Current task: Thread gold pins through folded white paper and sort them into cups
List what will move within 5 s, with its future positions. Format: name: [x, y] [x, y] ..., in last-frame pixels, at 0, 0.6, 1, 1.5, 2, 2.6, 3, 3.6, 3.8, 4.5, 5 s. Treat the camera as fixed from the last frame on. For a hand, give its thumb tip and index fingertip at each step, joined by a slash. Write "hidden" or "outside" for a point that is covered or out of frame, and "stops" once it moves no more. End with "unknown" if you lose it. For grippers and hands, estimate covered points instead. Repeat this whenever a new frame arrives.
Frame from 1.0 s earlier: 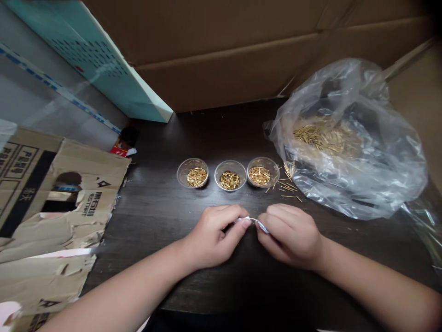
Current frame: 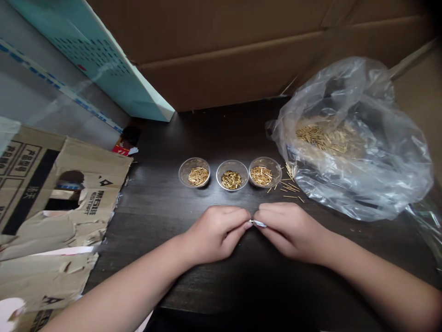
folded white paper: [259, 223] [258, 223] [264, 209] [255, 205] [258, 190] [264, 187] [265, 189] [267, 184] [271, 184] [276, 198] [270, 203]
thin gold pin: [252, 222] [252, 221] [257, 210] hidden hidden hidden hidden hidden hidden [264, 194] [261, 194]
left hand: [250, 226]/[247, 232] [246, 225]/[247, 227] [213, 203]/[222, 200] [232, 200]/[223, 155] [239, 172]/[226, 149] [202, 143]/[197, 145] [203, 144]/[205, 148] [211, 143]/[209, 145] [220, 145]/[215, 148] [262, 201]/[260, 199] [262, 193]/[260, 205]
right hand: [259, 225]/[263, 234] [255, 229]/[264, 233] [259, 215]/[274, 224] [253, 210]/[246, 210] [257, 193]/[253, 194] [262, 191]/[260, 194] [263, 193]/[262, 196] [265, 187]/[261, 189] [268, 187]/[263, 187] [268, 199]/[265, 198] [270, 202]/[264, 194]

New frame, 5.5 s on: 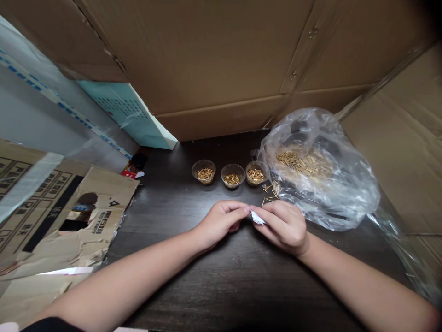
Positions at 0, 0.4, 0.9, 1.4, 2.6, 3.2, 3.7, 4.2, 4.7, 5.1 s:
folded white paper: [257, 218] [269, 209] [273, 209] [269, 209] [260, 209] [258, 207] [260, 207] [258, 209] [253, 210] [254, 210]
folded white paper: hidden [239, 209] [237, 220] [248, 211] [244, 214] [239, 212] stops
thin gold pin: [250, 209] [256, 204] [259, 205] [257, 204] [251, 210] [248, 211] stops
left hand: [251, 208]/[251, 219] [248, 208]/[252, 202] [244, 204]/[240, 209] [252, 211]/[248, 210] [253, 211]/[248, 218] [247, 213]/[242, 218] [248, 215]/[243, 220] stops
right hand: [255, 221]/[253, 210] [259, 209]/[260, 207] [261, 209]/[263, 208] [258, 209]/[259, 209] [256, 211]/[254, 213] [250, 210]/[262, 223] [250, 211]/[263, 222] [249, 210]/[264, 219] [251, 214]/[258, 221] [250, 214]/[257, 221]

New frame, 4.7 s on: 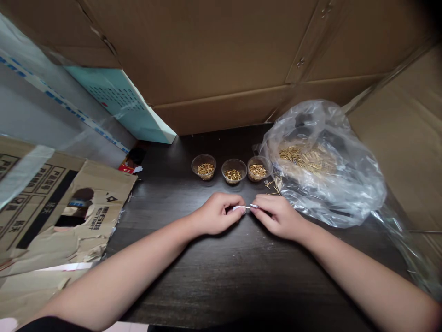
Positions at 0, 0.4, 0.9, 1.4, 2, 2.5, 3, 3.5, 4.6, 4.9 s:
folded white paper: [254, 207] [256, 206] [252, 207] [252, 205] [253, 203] [261, 202] [259, 206] [260, 204] [263, 207] [269, 207]
left hand: [246, 212]/[242, 217] [246, 213]/[242, 217] [245, 211]/[242, 215] [245, 207]/[243, 212] [245, 207]/[245, 211] [246, 206]/[245, 209] [246, 211]/[246, 212] [245, 208]/[244, 211] [243, 211]/[247, 208] [240, 206]/[247, 199]

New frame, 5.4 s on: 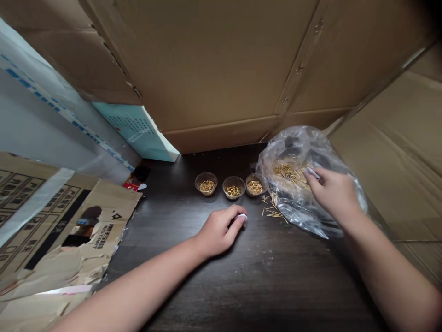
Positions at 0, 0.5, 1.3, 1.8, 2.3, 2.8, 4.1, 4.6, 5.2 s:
folded white paper: [313, 173] [256, 177] [256, 187] [256, 188] [261, 179] [274, 211] [262, 224] [259, 222] [259, 221]
folded white paper: [242, 217] [239, 214] [240, 215] [241, 215] [240, 216] [239, 219] [237, 223] stops
thin gold pin: hidden hidden hidden hidden hidden [262, 215] [252, 222] stops
right hand: [307, 173]/[309, 179] [261, 180]/[264, 184] [262, 187]/[262, 188] [263, 189]/[264, 192] [260, 183]/[264, 184] [262, 208]/[259, 208] [258, 229]/[253, 216] [258, 226]/[253, 224] [258, 224]/[254, 225]

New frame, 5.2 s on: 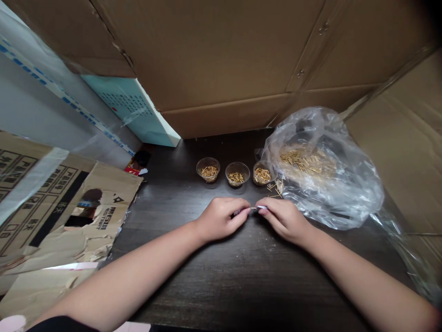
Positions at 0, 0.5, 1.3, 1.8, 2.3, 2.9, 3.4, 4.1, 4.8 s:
folded white paper: [262, 208] [261, 209] [258, 212] [257, 210] [264, 211] [279, 218] [278, 220] [255, 208] [254, 211]
left hand: [248, 212]/[251, 212] [249, 212]/[251, 212] [249, 218]/[246, 221] [249, 215]/[249, 216] [246, 210]/[249, 207] [249, 215]/[252, 212] [248, 218]/[253, 214] [248, 213]/[251, 211] [248, 216]/[247, 216]
right hand: [260, 212]/[256, 212] [259, 213]/[257, 214] [256, 215]/[256, 218] [257, 214]/[256, 217] [264, 211]/[259, 213] [277, 216]/[269, 214] [276, 215]/[270, 221] [260, 214]/[248, 206] [255, 213]/[254, 213]

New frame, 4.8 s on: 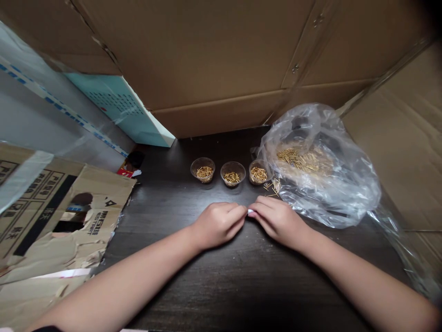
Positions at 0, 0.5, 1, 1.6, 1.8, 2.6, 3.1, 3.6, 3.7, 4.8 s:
folded white paper: [251, 212] [251, 213] [251, 211] [255, 211] [254, 209] [258, 202] [272, 199] [260, 211] [262, 208] [256, 213]
thin gold pin: [247, 212] [249, 212] [248, 211] [252, 210] [251, 209] [254, 200] [268, 201] [255, 210] [257, 207] [250, 214]
left hand: [244, 218]/[243, 217] [245, 218]/[246, 217] [245, 215]/[247, 215] [241, 207]/[246, 201] [232, 178]/[235, 181] [231, 170]/[229, 175] [252, 203]/[248, 203] [251, 220]/[255, 214] [249, 218]/[256, 209] [250, 220]/[250, 218]
right hand: [252, 214]/[250, 214] [252, 215]/[254, 219] [252, 214]/[255, 219] [256, 215]/[262, 223] [256, 213]/[263, 221] [260, 205]/[258, 210] [270, 202]/[265, 202] [259, 213]/[259, 218] [261, 211]/[260, 216] [254, 216]/[255, 220]

